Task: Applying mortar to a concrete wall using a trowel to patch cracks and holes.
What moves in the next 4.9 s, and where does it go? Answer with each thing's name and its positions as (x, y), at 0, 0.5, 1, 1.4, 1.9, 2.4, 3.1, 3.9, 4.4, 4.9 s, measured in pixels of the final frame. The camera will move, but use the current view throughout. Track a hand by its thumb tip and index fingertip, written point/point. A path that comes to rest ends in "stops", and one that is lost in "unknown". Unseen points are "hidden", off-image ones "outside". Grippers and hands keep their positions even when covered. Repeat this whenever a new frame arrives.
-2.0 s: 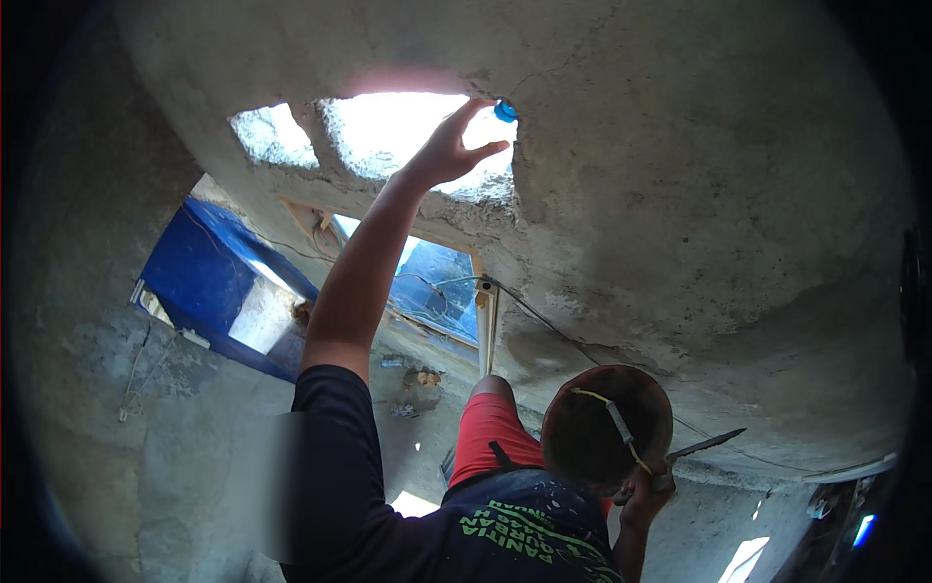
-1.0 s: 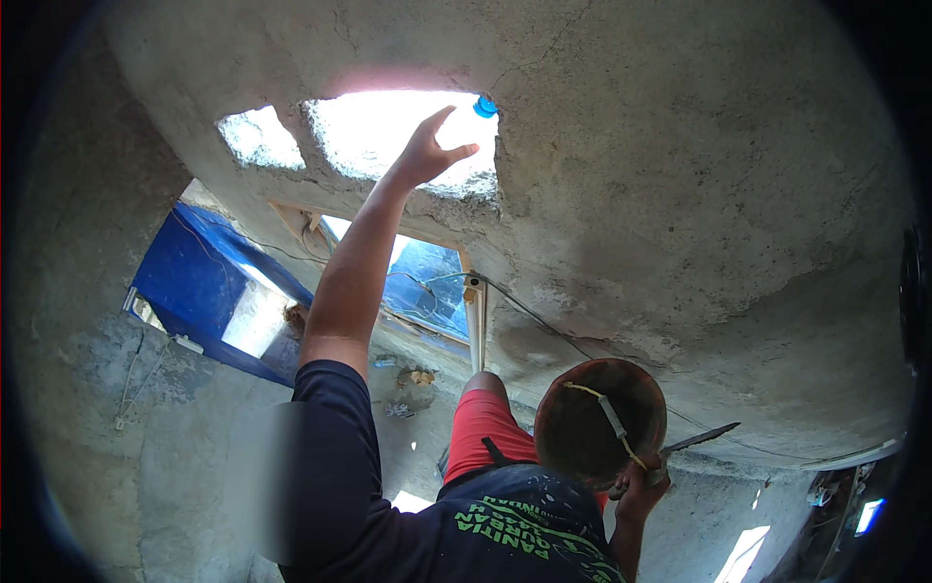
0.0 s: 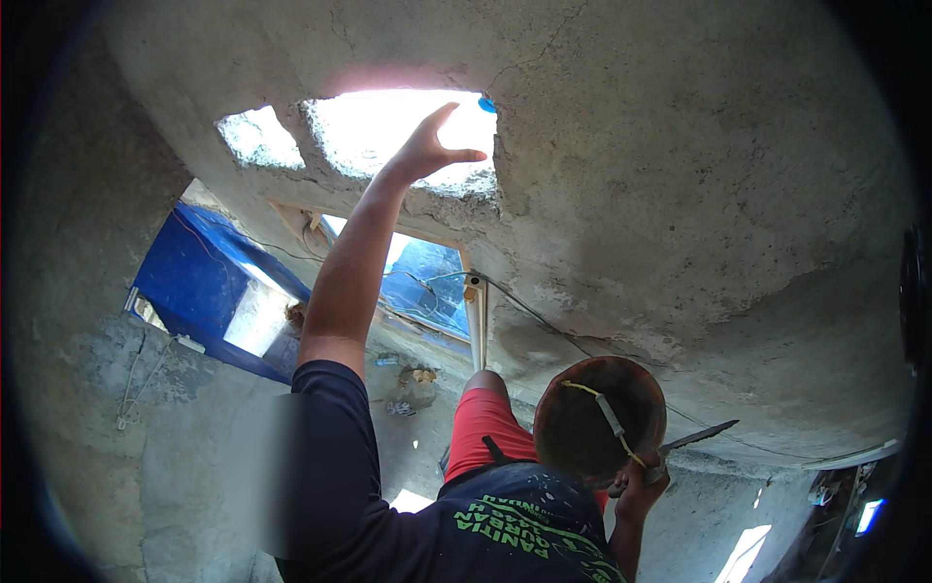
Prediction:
mortar bucket with yellow handle: (599, 421) (602, 422) (597, 413) (617, 408) (605, 412) (600, 418) (605, 423) (577, 413) (562, 401) (569, 405)
pointed steel trowel: (676, 445) (678, 448) (676, 426) (696, 424) (681, 428) (676, 437) (679, 446) (663, 370) (623, 394) (593, 428)
left hand: (486, 156)/(455, 104) (408, 138)/(412, 116) (536, 246)/(496, 201) (546, 231)/(487, 190) (533, 221)/(480, 185) (539, 214)/(486, 177) (559, 363)/(563, 366) (531, 422)/(528, 411) (515, 425)/(517, 421) (517, 421)/(523, 415)
right hand: (632, 461)/(635, 464) (632, 462)/(635, 465) (631, 447)/(634, 448) (654, 436)/(654, 440) (631, 440)/(634, 452) (624, 454)/(626, 457) (630, 466)/(631, 478) (636, 407)/(638, 408) (605, 443)/(612, 438) (599, 475)/(615, 450)

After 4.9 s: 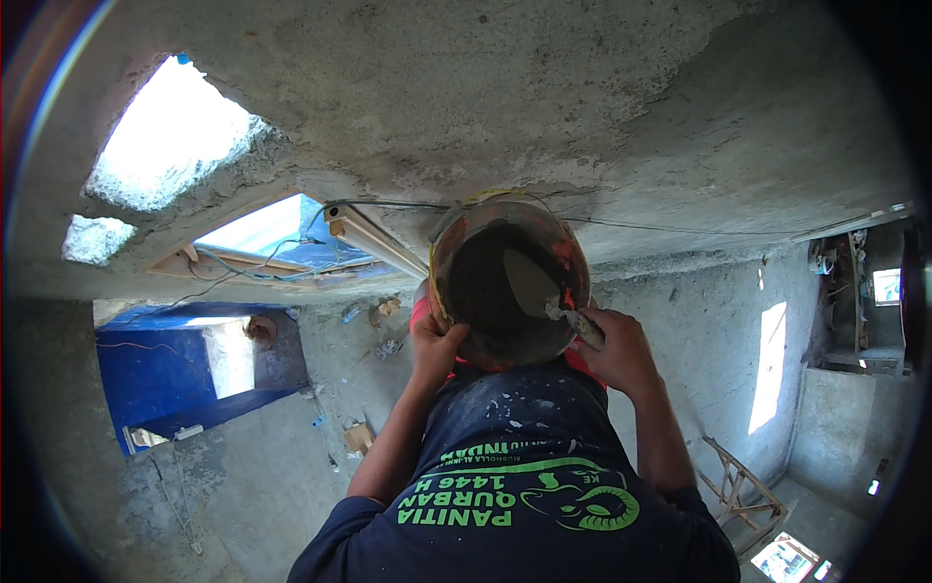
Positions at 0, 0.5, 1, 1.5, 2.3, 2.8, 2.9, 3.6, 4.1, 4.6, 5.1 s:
mortar bucket with yellow handle: (508, 283) (499, 282) (498, 283) (492, 285) (504, 286) (496, 284) (496, 282) (514, 280) (514, 278) (519, 249) (510, 278)
pointed steel trowel: (545, 299) (535, 309) (518, 280) (520, 310) (532, 303) (531, 310) (535, 309) (521, 321) (508, 305) (528, 283) (518, 294)
left hand: (463, 327)/(466, 317) (457, 330)/(460, 322) (462, 330)/(465, 323) (453, 338)/(455, 329) (463, 329)/(465, 324) (459, 333)/(461, 321) (456, 334)/(458, 321) (467, 318)/(464, 312) (477, 300)/(465, 287) (479, 294)/(460, 304) (481, 312)/(466, 299)
right hand: (578, 348)/(582, 312) (573, 335)/(571, 309) (544, 295)/(546, 284) (545, 318)/(548, 318) (556, 306)/(559, 303) (557, 309)/(562, 313) (562, 305)/(565, 307) (534, 316)/(542, 321) (521, 303)/(524, 313) (529, 283)/(527, 292) (551, 295)/(548, 306)

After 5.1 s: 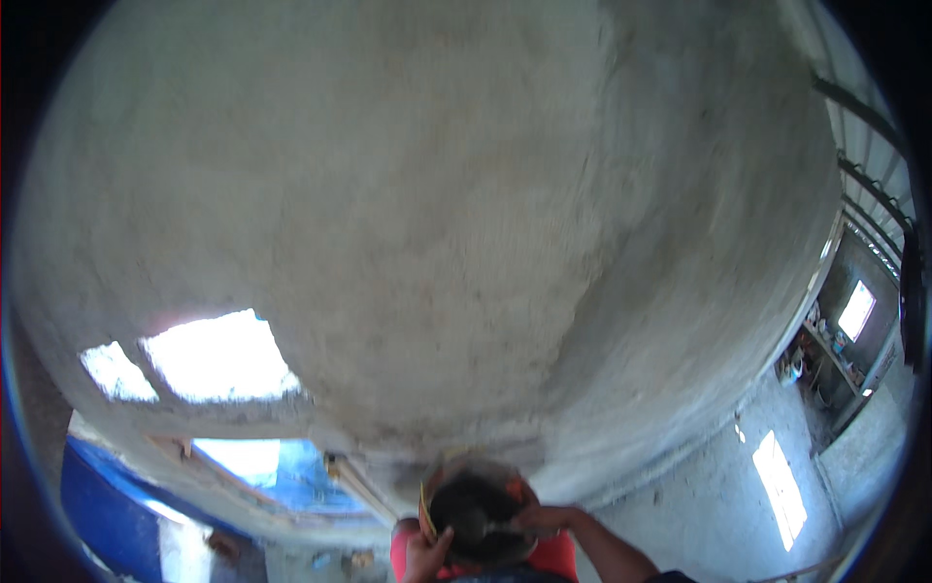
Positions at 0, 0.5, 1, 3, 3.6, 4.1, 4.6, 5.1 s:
pointed steel trowel: (488, 525) (505, 514) (508, 512) (524, 479) (721, 114) (617, 102) (651, 101) (587, 129)
left hand: (454, 536)/(441, 529) (451, 530)/(443, 547) (453, 532)/(446, 545) (440, 545)/(440, 544) (438, 533)/(432, 528) (439, 537)/(428, 524) stops
right hand: (516, 521)/(516, 531) (538, 514)/(538, 528) (539, 517)/(540, 530) (573, 483)/(549, 501) (734, 193)/(701, 181) (619, 199)/(639, 153) (666, 180)/(676, 152) (644, 207)/(644, 156)

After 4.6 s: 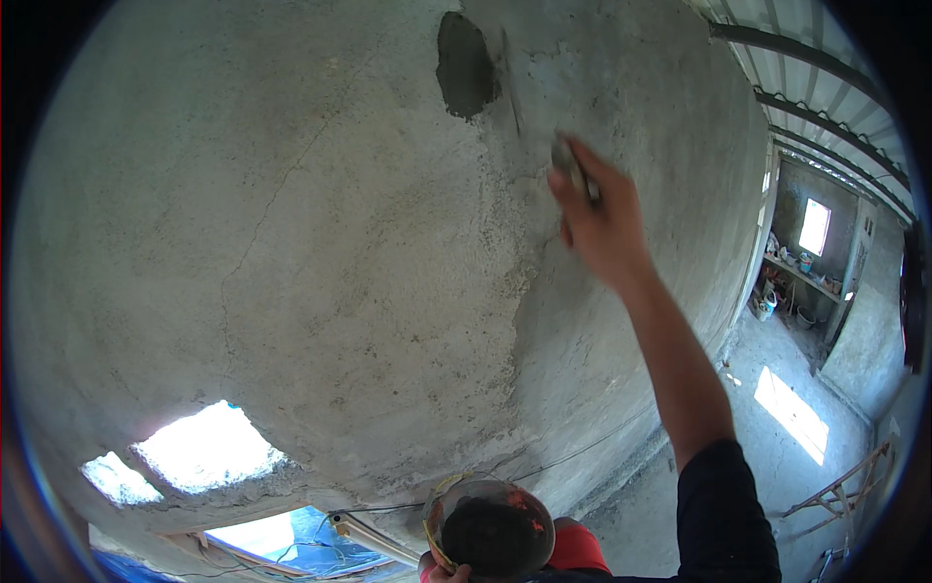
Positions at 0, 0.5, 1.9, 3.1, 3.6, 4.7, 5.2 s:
pointed steel trowel: (520, 117) (462, 168) (458, 171) (503, 181) (519, 193) (488, 280) (504, 299)
left hand: (458, 568)/(442, 560) (460, 568)/(441, 559) (460, 568)/(441, 561) (461, 571)/(458, 566) stops
right hand: (551, 189)/(558, 156) (534, 223)/(521, 175) (532, 231)/(524, 183) (539, 260)/(539, 217) (541, 274)/(554, 231) (537, 334)/(534, 294) (523, 366)/(530, 331)

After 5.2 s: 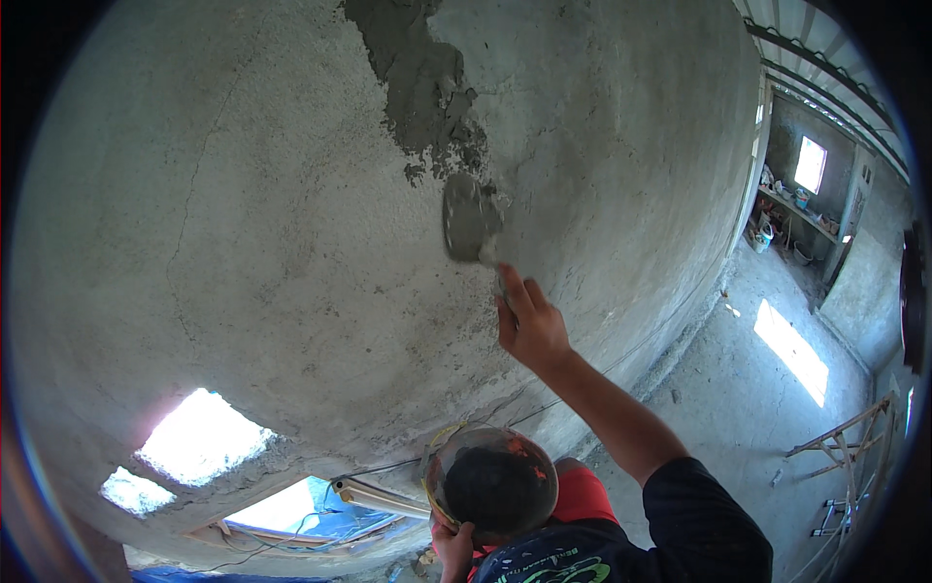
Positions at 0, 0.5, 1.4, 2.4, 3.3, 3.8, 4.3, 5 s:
pointed steel trowel: (476, 235) (476, 135) (472, 238) (524, 476) (522, 507) (516, 510) (516, 402) (467, 203)
right hand: (505, 306)/(508, 267) (512, 232)/(519, 182) (491, 305)/(499, 267) (564, 470)/(555, 453) (530, 488)/(540, 484) (537, 477)/(537, 480) (567, 409)/(543, 417) (491, 294)/(496, 245)

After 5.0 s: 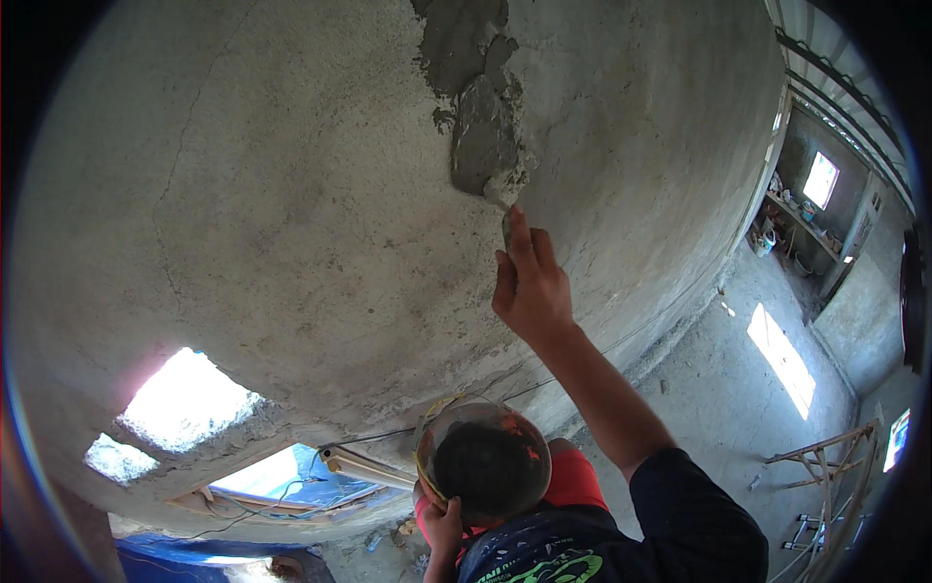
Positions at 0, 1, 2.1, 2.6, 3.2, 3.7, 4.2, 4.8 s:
pointed steel trowel: (491, 160) (487, 219) (476, 234) (501, 150) (499, 227) (498, 364) (521, 468) (524, 470)
right hand: (508, 260)/(520, 207) (515, 301)/(523, 254) (496, 311)/(503, 272) (527, 245)/(540, 201) (513, 300)/(524, 266) (522, 411)/(524, 381) (565, 469)/(546, 448) (555, 452)/(550, 445)

